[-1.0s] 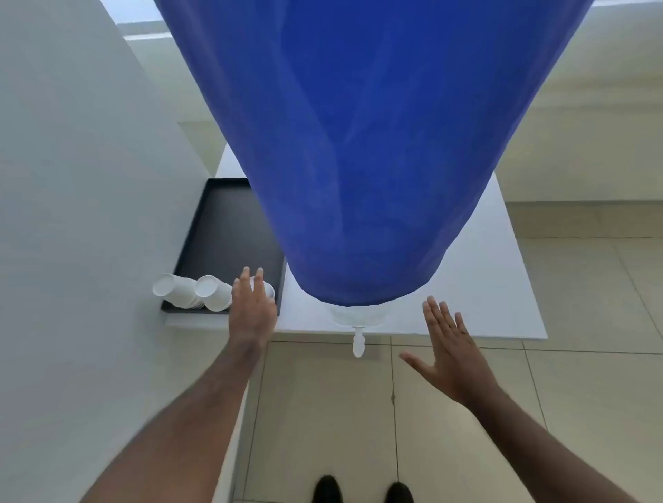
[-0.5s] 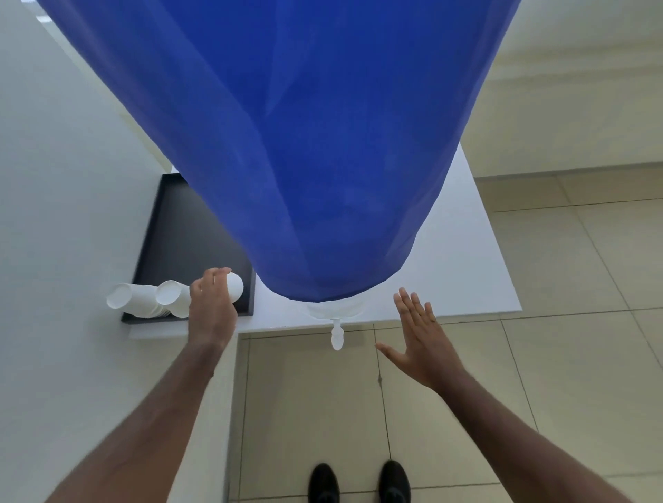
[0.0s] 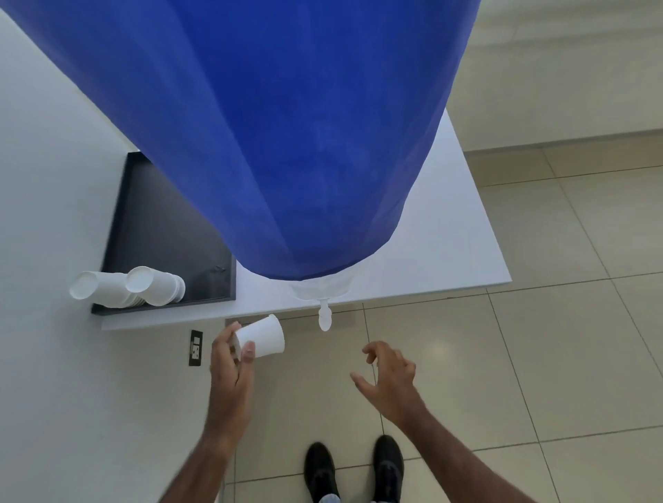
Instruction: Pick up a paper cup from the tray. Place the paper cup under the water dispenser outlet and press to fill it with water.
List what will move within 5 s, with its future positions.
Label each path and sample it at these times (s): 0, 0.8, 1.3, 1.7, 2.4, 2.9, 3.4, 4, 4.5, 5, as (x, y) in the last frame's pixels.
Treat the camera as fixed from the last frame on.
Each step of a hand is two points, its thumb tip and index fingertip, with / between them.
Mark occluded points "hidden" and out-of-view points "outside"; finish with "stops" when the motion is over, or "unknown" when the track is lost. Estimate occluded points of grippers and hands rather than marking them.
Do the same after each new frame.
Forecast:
white paper cup: (260, 337) (329, 356) (331, 336) (330, 328) (330, 324) stops
left hand: (248, 346)/(242, 327) (317, 369)/(323, 357) (317, 334)/(313, 311) (323, 328)/(320, 307) (318, 311)/(321, 304) stops
right hand: (351, 378)/(362, 356) (315, 374)/(329, 349) (316, 350)/(334, 325) (318, 342)/(333, 320) (315, 340)/(332, 315) (317, 340)/(333, 317) (317, 338)/(333, 314) stops

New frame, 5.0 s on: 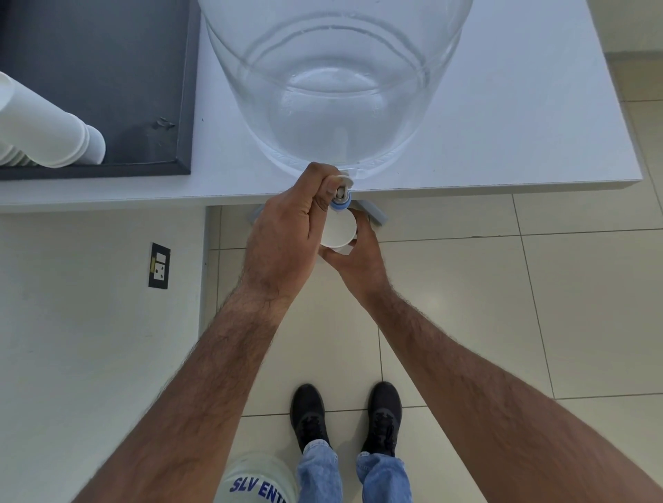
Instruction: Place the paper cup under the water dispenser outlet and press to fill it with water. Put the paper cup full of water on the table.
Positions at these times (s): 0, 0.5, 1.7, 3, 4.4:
white paper cup: (339, 229) (338, 229) (340, 232) (521, 118) (521, 106)
white dispenser tap lever: (341, 183) (340, 183) (339, 196) stops
left hand: (325, 178)/(335, 179) (324, 178)/(333, 177) (328, 227)/(336, 199) (336, 226)/(337, 218) (267, 215)/(229, 166)
right hand: (315, 248)/(339, 215) (316, 247)/(340, 216) (320, 251)/(340, 219) (483, 146)/(521, 102) (406, 242)/(448, 169)

